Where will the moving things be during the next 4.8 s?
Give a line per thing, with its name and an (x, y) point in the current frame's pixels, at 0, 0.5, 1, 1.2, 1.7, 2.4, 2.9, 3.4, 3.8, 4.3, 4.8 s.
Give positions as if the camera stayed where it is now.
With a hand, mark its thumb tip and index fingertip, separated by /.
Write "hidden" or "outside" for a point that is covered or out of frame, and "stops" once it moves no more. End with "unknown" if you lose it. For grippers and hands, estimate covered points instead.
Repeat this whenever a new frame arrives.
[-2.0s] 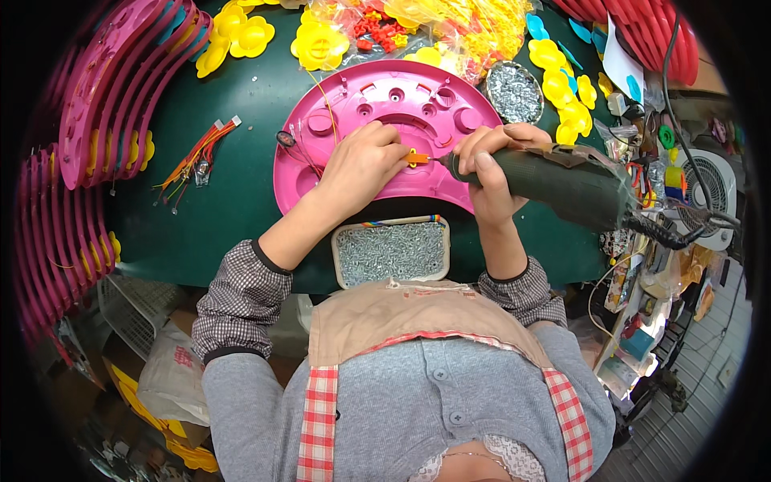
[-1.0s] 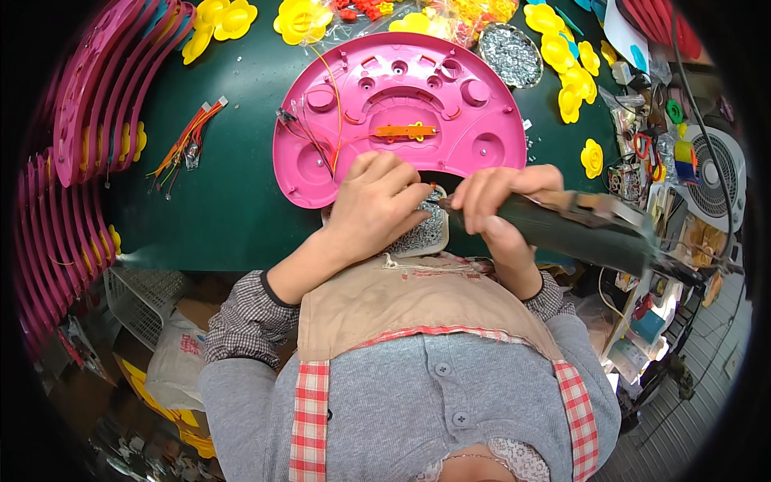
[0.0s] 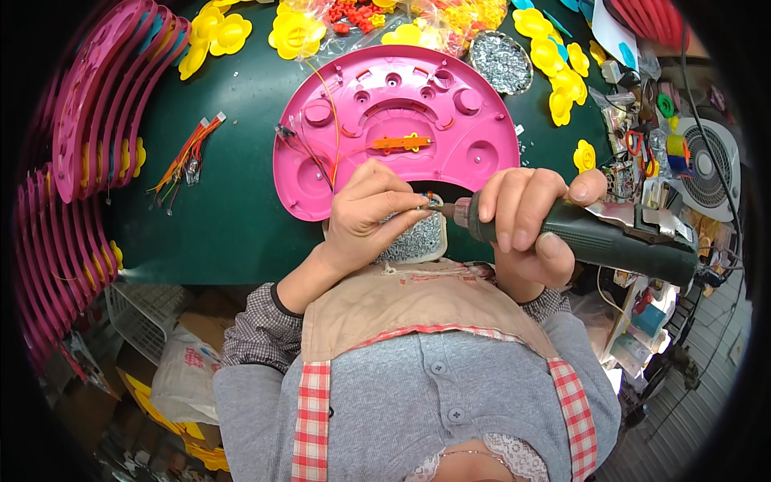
dark green electric screwdriver: (584, 234) (581, 200) (511, 134) (513, 129) (547, 232) (566, 241) (546, 219) (491, 120) (482, 99) (570, 174) (619, 158)
small round black wired switch: (284, 131) (284, 131) (284, 131) (284, 131) (284, 131) (284, 131) (284, 131) (294, 125) (357, 101) (440, 81) (450, 80)
left hand: (421, 215)/(424, 201) (405, 184)/(402, 156) (380, 152)/(379, 139) (380, 151)/(380, 138) (425, 216)/(425, 207) (414, 230)/(407, 218) (406, 226)/(397, 210) (299, 130)/(304, 108) (300, 135)/(305, 120) (437, 93)/(443, 75) (440, 88)/(438, 76)
right hand: (539, 246)/(581, 186) (490, 176)/(535, 122) (421, 125)/(445, 91) (429, 123)/(453, 82) (467, 224)/(496, 186) (498, 253)/(539, 196) (484, 232)/(513, 153) (398, 121)/(416, 76) (398, 111)/(410, 66) (502, 147)/(533, 118) (574, 113)/(597, 100)

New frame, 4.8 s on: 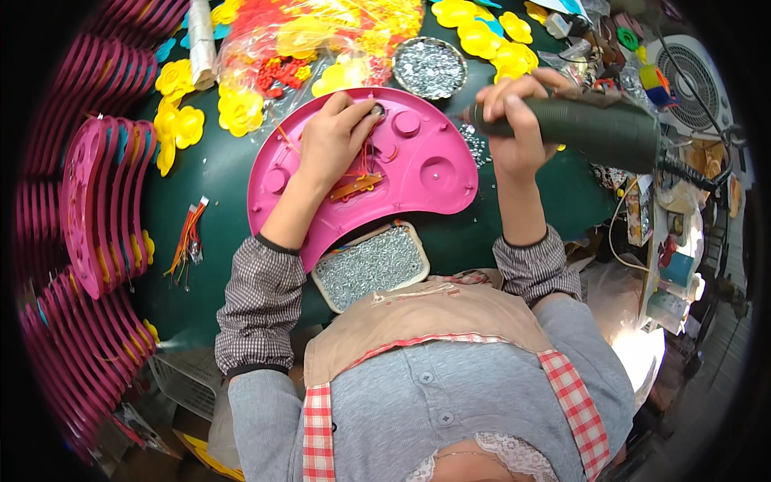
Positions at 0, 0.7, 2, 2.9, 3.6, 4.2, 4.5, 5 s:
dark green electric screwdriver: (569, 125) (573, 115) (544, 112) (544, 120) (583, 152) (585, 160) (548, 123) (501, 98)
small round black wired switch: (377, 111) (396, 134) stops
small silver screw: hidden hidden hidden (400, 133) (416, 144) (416, 146) (414, 129) (401, 129)
left hand: (380, 116)/(376, 104) (387, 138)/(386, 117) (419, 70)/(416, 67) (400, 137)/(400, 124) (418, 153)/(413, 146) (420, 155)/(418, 142) (394, 148)/(394, 133) (404, 156)/(391, 147)
right hand: (502, 97)/(524, 71) (511, 83)/(539, 45) (467, 91)/(487, 64) (484, 103)/(505, 62) (534, 134)/(563, 81) (542, 139)/(573, 85) (469, 107)/(498, 66) (423, 100)/(436, 68)

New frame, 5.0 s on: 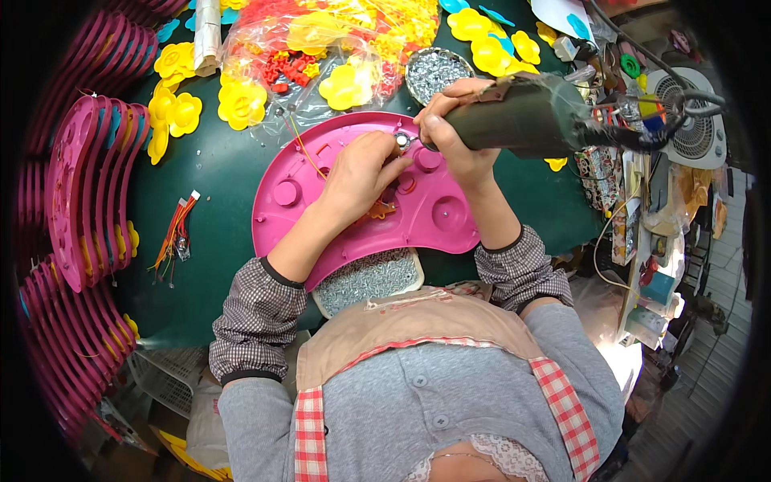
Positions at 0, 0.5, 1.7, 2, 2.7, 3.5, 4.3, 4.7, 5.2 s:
dark green electric screwdriver: (512, 120) (571, 166) (504, 120) (507, 130) (602, 121) (585, 132) stops
left hand: (404, 166)/(393, 156) (415, 175)/(401, 165) (382, 159)/(377, 148) (383, 161)/(378, 151) (310, 165)/(317, 150) (297, 210)/(299, 201) (322, 178)/(320, 172) stops
right hand: (435, 114)/(454, 84) (515, 155)/(540, 101) (433, 112)/(459, 74) (431, 117)/(458, 83) (564, 103)/(607, 96) (403, 148)/(393, 142) (373, 169)/(351, 156) (364, 171)/(361, 164) (365, 176)/(367, 166)

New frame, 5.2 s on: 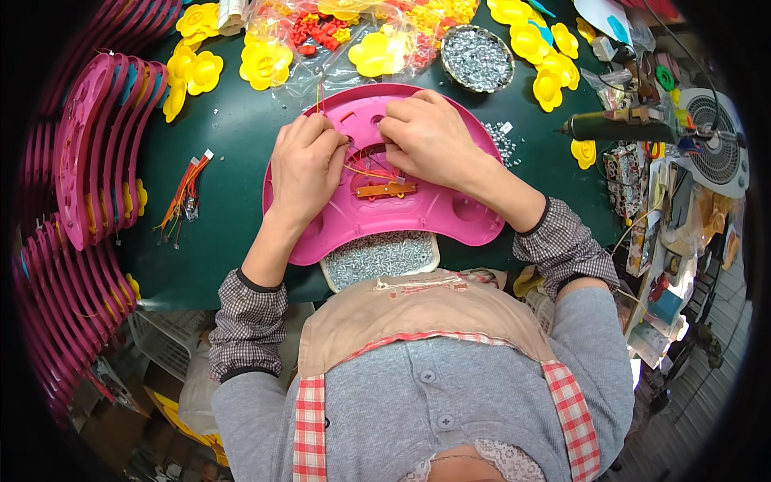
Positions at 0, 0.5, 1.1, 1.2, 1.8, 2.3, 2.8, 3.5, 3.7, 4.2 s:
pink plastic toy tray: (379, 166) (379, 166) (379, 166) (379, 166) (379, 166) (379, 166) (379, 166) (375, 158) (269, 112) (65, 208)
small round black wired switch: (430, 118) (430, 118) (430, 118) (430, 118) (430, 118) (430, 118) (425, 114) (420, 109) (284, 46) hidden
orange circuit board with wires: (385, 189) (385, 189) (385, 189) (385, 189) (385, 189) (385, 189) (385, 189) (374, 185) (255, 156) hidden
left hand: (340, 146)/(340, 141) (347, 142)/(345, 138) (376, 177)/(375, 158) (373, 168)/(367, 156) (360, 161)/(354, 154) (347, 183)/(346, 152) (352, 191)/(349, 171) (269, 199)/(262, 181) (189, 221)/(193, 205) (124, 280)/(122, 263)
right hand: (390, 146)/(393, 137) (388, 144)/(386, 133) (433, 171)/(429, 161) (426, 176)/(422, 162) (381, 178)/(393, 168) (434, 136)/(437, 128) (425, 137)/(428, 132) (488, 143)/(491, 144) (470, 122)/(463, 101) (449, 111)/(442, 104)

